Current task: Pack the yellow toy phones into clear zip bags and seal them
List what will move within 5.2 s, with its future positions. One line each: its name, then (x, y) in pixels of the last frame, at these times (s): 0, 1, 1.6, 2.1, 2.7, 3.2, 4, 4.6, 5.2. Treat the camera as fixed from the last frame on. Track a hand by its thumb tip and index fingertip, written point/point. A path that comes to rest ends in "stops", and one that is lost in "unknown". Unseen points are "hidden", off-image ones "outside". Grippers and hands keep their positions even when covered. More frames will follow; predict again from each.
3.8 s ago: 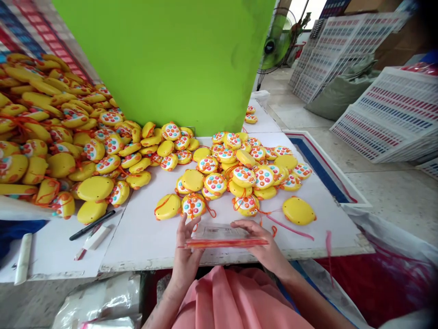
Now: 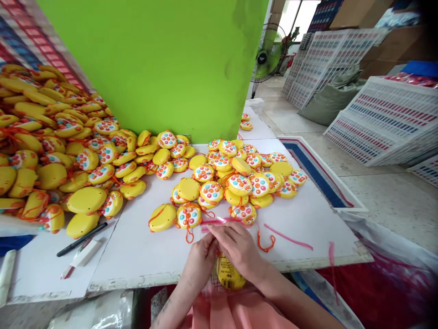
yellow toy phone: (231, 270) (230, 259) (234, 257) (322, 170) hidden hidden hidden hidden hidden
yellow toy phone: (243, 213) (243, 213) (243, 213) (243, 213) (242, 211) (252, 226) (237, 213) (227, 222) (226, 234)
clear printed bag: (230, 266) (229, 256) (233, 256) (322, 172) hidden hidden hidden hidden hidden
left hand: (219, 240)/(225, 238) (216, 236)/(217, 236) (211, 237)/(213, 250) (221, 240)/(221, 237) (224, 236)/(222, 236) (225, 239)/(224, 244) (228, 247)/(230, 246) (225, 245)/(229, 243) (224, 235)/(225, 235)
right hand: (220, 239)/(209, 225) (243, 229)/(240, 227) (252, 226)/(248, 226) (346, 192)/(371, 180) (248, 220)/(244, 209) (251, 241)/(250, 222) (237, 220)/(240, 204) (231, 224)/(231, 212) (239, 228)/(232, 220)

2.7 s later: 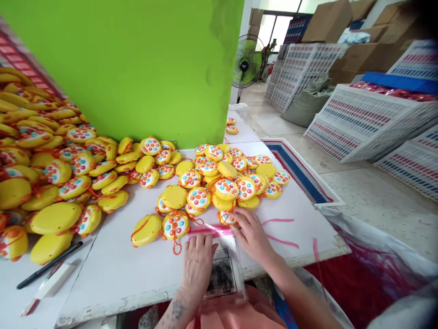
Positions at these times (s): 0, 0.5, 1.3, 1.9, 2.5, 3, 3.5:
yellow toy phone: (229, 217) (240, 230) (223, 219) (215, 230) (215, 242) (221, 262) (219, 266)
clear printed bag: (219, 268) (219, 268) (220, 273) (220, 274) (220, 274) (221, 255) (219, 258)
left hand: (213, 244)/(211, 244) (214, 247)/(214, 253) (218, 255)/(220, 254) (214, 254)/(219, 251) (212, 243)/(214, 243) (208, 242)/(211, 244) unknown
right hand: (236, 225)/(231, 214) (240, 246)/(238, 227) (224, 227)/(227, 209) (219, 231)/(219, 219) (228, 234)/(220, 226) (228, 228)/(220, 216) (235, 233)/(223, 227)

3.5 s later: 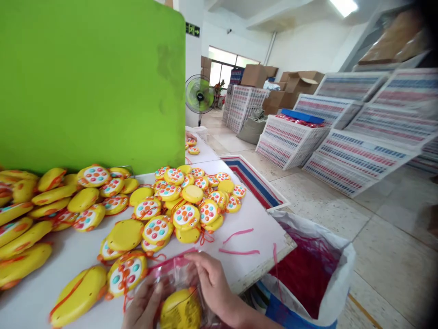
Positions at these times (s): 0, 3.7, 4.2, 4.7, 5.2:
yellow toy phone: (181, 311) (185, 295) (190, 293) (193, 290) (241, 170)
clear printed bag: (180, 300) (187, 289) (190, 291) (193, 291) (241, 171)
right hand: (198, 262)/(185, 258) (201, 266)/(192, 257) (208, 259)/(202, 260) (208, 255)/(210, 262) (201, 230)/(198, 207)

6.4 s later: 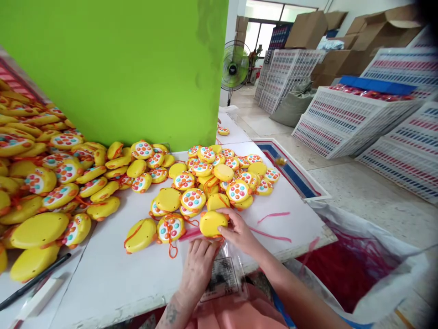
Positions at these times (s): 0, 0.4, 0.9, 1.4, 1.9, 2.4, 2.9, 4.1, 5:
yellow toy phone: (213, 224) (213, 246) (222, 275) (218, 263) (217, 269) (218, 263) (218, 268) stops
clear printed bag: (219, 270) (221, 276) (222, 270) (218, 258) (217, 267) (219, 259) (218, 267) stops
left hand: (216, 250)/(219, 244) (209, 247)/(210, 247) (212, 246)/(213, 250) (204, 240)/(206, 243) (207, 247)/(213, 243) (205, 239)/(210, 238) (209, 242)/(215, 239) (208, 241)/(214, 233) (208, 240)/(213, 235)
right hand: (220, 228)/(217, 214) (218, 225)/(212, 223) (224, 228)/(216, 216) (229, 227)/(222, 214) (212, 239)/(197, 226) (246, 220)/(247, 218) (212, 234)/(215, 237) (212, 237)/(213, 236) (224, 222)/(220, 224)

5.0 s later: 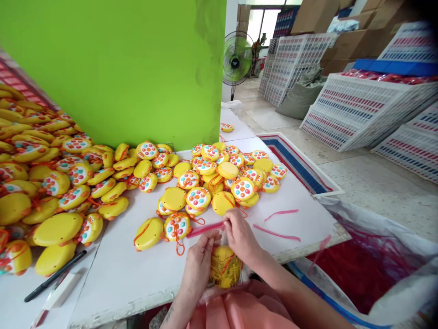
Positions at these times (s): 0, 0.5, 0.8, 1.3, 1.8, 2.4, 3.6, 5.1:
yellow toy phone: (224, 266) (223, 259) (222, 261) (226, 256) (228, 257) (289, 161) hidden hidden
yellow toy phone: (223, 203) (223, 203) (223, 203) (223, 203) (223, 203) (220, 203) (227, 225) (215, 242)
clear printed bag: (224, 261) (224, 258) (222, 258) (226, 256) (227, 256) (289, 161) hidden hidden
pink seal backing strip: (222, 228) (285, 224) (302, 233) stops
left hand: (214, 238)/(219, 233) (205, 234)/(207, 231) (203, 237)/(206, 233) (205, 242)/(210, 240) (202, 239)/(203, 259) (217, 243)/(218, 238) (219, 241)/(212, 221) (213, 238)/(215, 239)
right hand: (230, 221)/(226, 223) (304, 215)/(292, 207) (239, 228)/(235, 227) (241, 231)/(239, 232) (240, 228)/(232, 223) (219, 214)/(216, 197) (233, 229)/(229, 208) (226, 223)/(217, 216)

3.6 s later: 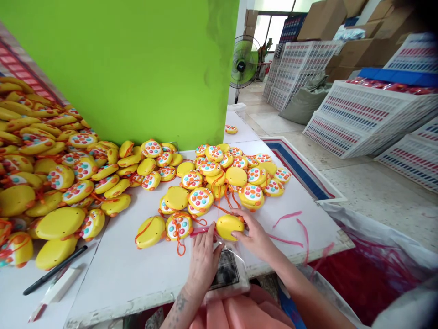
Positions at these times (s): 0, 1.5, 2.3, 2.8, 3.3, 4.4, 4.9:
yellow toy phone: (230, 227) (217, 243) (224, 265) (229, 268) (230, 269) (231, 269) (229, 265)
clear printed bag: (223, 267) (223, 270) (224, 260) (229, 265) (230, 267) (231, 266) (230, 260)
pink seal backing strip: hidden hidden hidden hidden hidden (223, 239) (246, 222)
left hand: (221, 243)/(215, 222) (215, 239)/(217, 240) (212, 238)/(213, 238) (217, 242)/(220, 236) (220, 245)/(225, 240) (219, 245)/(225, 235) (214, 238)/(218, 235)
right hand: (236, 231)/(232, 210) (229, 225)/(220, 218) (239, 224)/(230, 216) (228, 233)/(218, 227) (226, 232)/(217, 225) (220, 240)/(224, 241) (255, 219)/(259, 222)

